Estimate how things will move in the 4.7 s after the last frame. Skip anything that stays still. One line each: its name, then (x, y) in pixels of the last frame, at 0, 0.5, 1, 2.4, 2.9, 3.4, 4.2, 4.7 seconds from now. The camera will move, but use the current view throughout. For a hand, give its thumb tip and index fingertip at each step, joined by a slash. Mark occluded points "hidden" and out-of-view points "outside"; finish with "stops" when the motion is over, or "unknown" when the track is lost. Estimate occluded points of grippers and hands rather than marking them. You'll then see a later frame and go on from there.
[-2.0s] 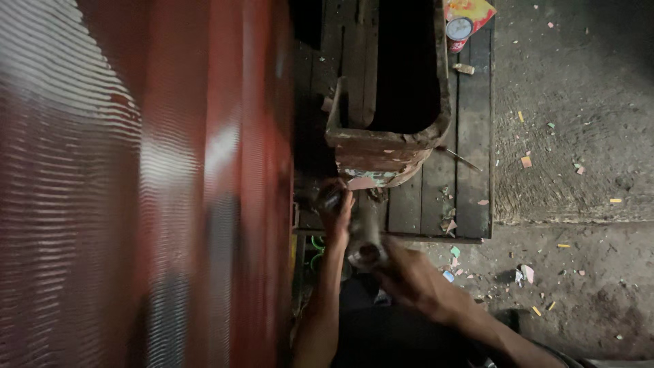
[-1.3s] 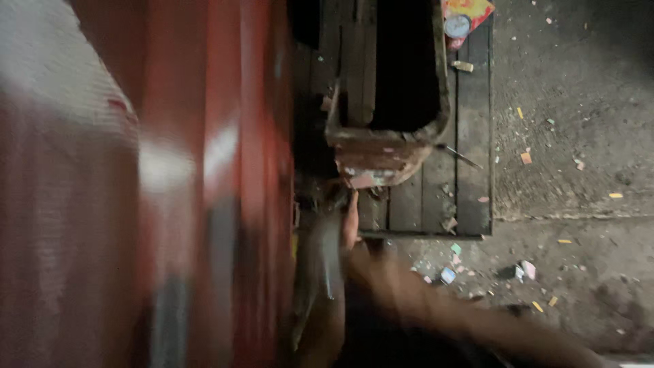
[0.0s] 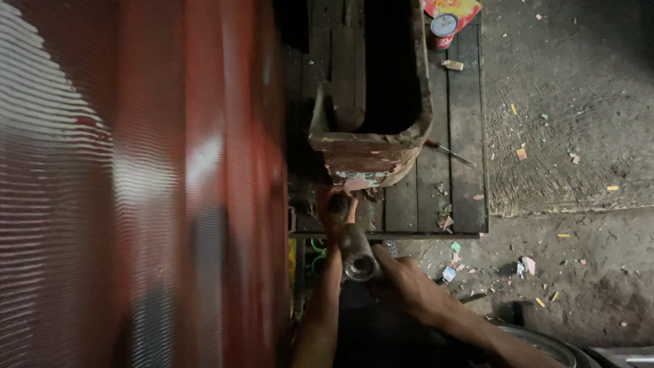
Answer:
hammer with cylindrical metal head: (357, 254) (363, 226) (375, 250) (378, 256) (383, 254) (380, 255) (389, 256) (389, 256)
dark-handled chisel: (337, 203) (338, 214) (342, 215) (337, 214) (341, 210) (343, 205) (337, 210) (350, 211)
left hand: (357, 195)/(345, 189) (344, 197)/(341, 191) (344, 197)/(338, 198) (352, 202)/(344, 198) (359, 201)/(347, 197) (357, 196)/(350, 192) (352, 198)/(343, 194) (366, 206)/(356, 199)
right hand: (381, 284)/(371, 251) (373, 258)/(372, 250) (382, 280)/(379, 250) (386, 283)/(382, 254) (389, 282)/(385, 253) (387, 283)/(382, 255) (393, 286)/(389, 252) (394, 287)/(390, 255)

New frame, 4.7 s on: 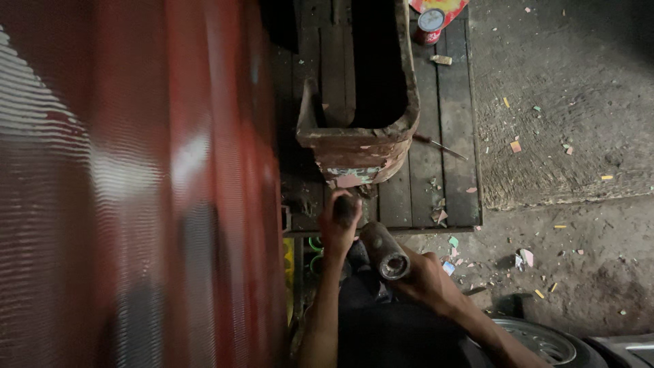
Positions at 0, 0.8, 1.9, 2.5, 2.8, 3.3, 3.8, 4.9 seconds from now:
hammer with cylindrical metal head: (384, 250) (382, 254) (393, 252) (399, 256) (400, 256) (404, 265) (405, 269) (406, 278)
dark-handled chisel: (344, 209) (346, 209) (334, 209) (326, 208) (355, 206) (364, 211) (361, 219) (369, 220)
left hand: (360, 202)/(350, 196) (365, 198)/(355, 194) (351, 202)/(345, 201) (346, 194)/(341, 201) (371, 193)/(363, 205) (388, 217)/(372, 211) (379, 210)/(371, 212) (391, 217)/(378, 213)
right hand: (391, 281)/(386, 249) (390, 284)/(381, 249) (400, 282)/(394, 247) (409, 285)/(401, 252) (412, 289)/(401, 248) (423, 292)/(411, 263) (417, 292)/(413, 283) (421, 302)/(414, 288)

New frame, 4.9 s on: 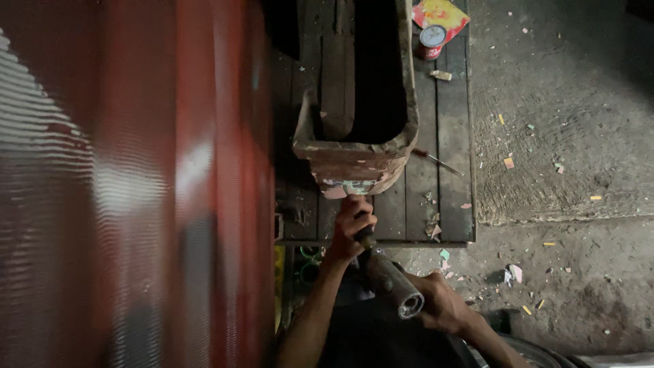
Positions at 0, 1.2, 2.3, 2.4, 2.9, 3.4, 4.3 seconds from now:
hammer with cylindrical metal head: (394, 286) (396, 274) (405, 290) (398, 295) (370, 243) (392, 271) (415, 280)
dark-handled chisel: (362, 229) (339, 251) (350, 227) (352, 226) (344, 214) (362, 243) (368, 233)
left hand: (382, 227)/(370, 223) (345, 234)/(343, 239) (370, 214)/(362, 223) (370, 210)/(365, 219) (348, 197)/(342, 206) (376, 238)/(368, 239) (388, 228)/(375, 227)
right hand: (408, 310)/(402, 297) (416, 307)/(411, 290) (414, 313)/(408, 296) (408, 320)/(404, 308) (393, 281)/(408, 279) (402, 295)/(397, 276) (418, 301)/(422, 293)

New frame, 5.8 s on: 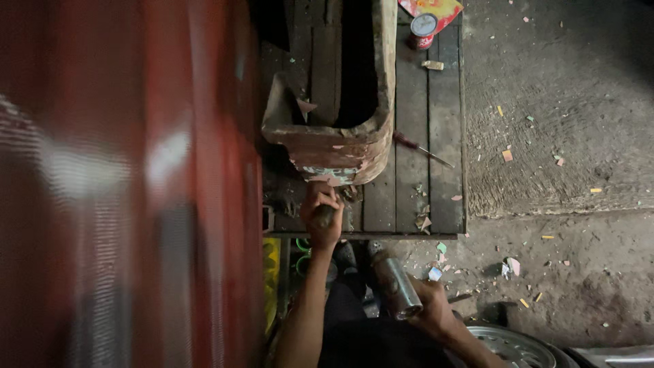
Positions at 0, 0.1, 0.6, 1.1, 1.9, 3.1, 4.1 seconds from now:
hammer with cylindrical metal head: (394, 284) (395, 285) (392, 287) (389, 289) (418, 302) (396, 257) (394, 243)
dark-handled chisel: (324, 213) (322, 212) (330, 212) (356, 224) (359, 214) (314, 213) (314, 200)
left hand: (341, 197)/(333, 206) (339, 194)/(332, 203) (347, 201)/(340, 206) (372, 220)/(362, 218) (369, 201)/(360, 209) (333, 206)/(315, 198) (333, 201)/(311, 196)
right hand: (395, 302)/(396, 287) (395, 307)/(397, 293) (391, 309)/(397, 301) (388, 307)/(393, 296) (400, 294)/(400, 280) (399, 275)/(398, 267) (399, 265)/(397, 261)

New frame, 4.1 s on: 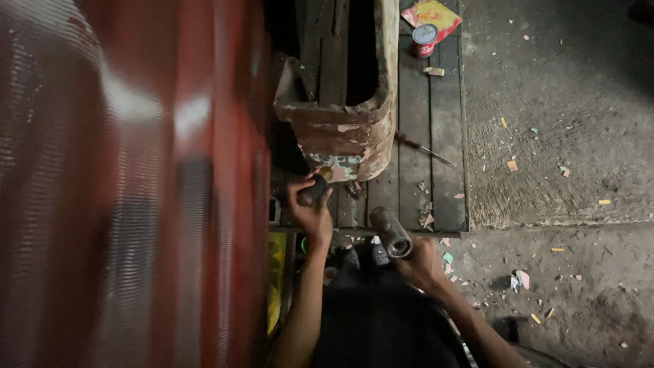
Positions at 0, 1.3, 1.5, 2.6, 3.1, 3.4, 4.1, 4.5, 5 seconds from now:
hammer with cylindrical metal head: (390, 232) (400, 218) (396, 217) (397, 222) (395, 218) (393, 215) (393, 215) (390, 213) (384, 214)
dark-handled chisel: (315, 187) (340, 191) (336, 193) (337, 198) (319, 192) (309, 187) (306, 189) stops
left hand: (332, 188)/(312, 183) (345, 188)/(339, 184) (342, 187)/(335, 185) (347, 193)/(333, 190) (333, 191)/(313, 185) (320, 189)/(303, 180) (319, 188)/(302, 179) (321, 180)/(300, 176) (315, 184)/(296, 181)
right hand: (395, 253)/(394, 249) (405, 238)/(405, 228) (403, 236)/(403, 228) (406, 241)/(406, 236) (401, 238)/(401, 231) (399, 234)/(399, 229) (398, 236)/(402, 230) (394, 235)/(398, 229) (389, 237)/(391, 229)

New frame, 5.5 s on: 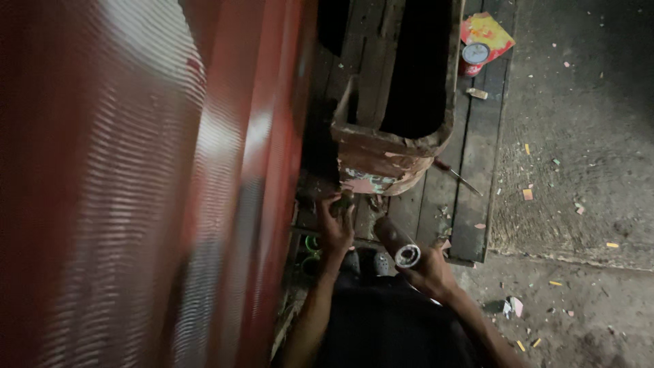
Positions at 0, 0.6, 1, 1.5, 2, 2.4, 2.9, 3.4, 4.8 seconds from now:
hammer with cylindrical metal head: (396, 242) (395, 245) (391, 247) (365, 317) (373, 251) (374, 250) (361, 252) (337, 284) (387, 258)
dark-handled chisel: (341, 203) (332, 210) (342, 213) (343, 211) (328, 218) (330, 213) (335, 215) (340, 219) (322, 199)
left hand: (351, 201)/(339, 192) (343, 205)/(331, 196) (339, 216)/(345, 202) (344, 204)/(349, 193) (329, 215)/(333, 201) (329, 211)/(337, 202) (345, 205)/(342, 200) (343, 215)/(346, 205) (335, 201)/(322, 190)
right hand: (400, 268)/(402, 259) (399, 270)/(398, 260) (402, 274)/(398, 266) (369, 321)/(374, 313) (383, 278)/(382, 263) (380, 276)/(381, 264) (367, 274)/(368, 267) (345, 306)/(347, 290) (388, 283)/(387, 265)

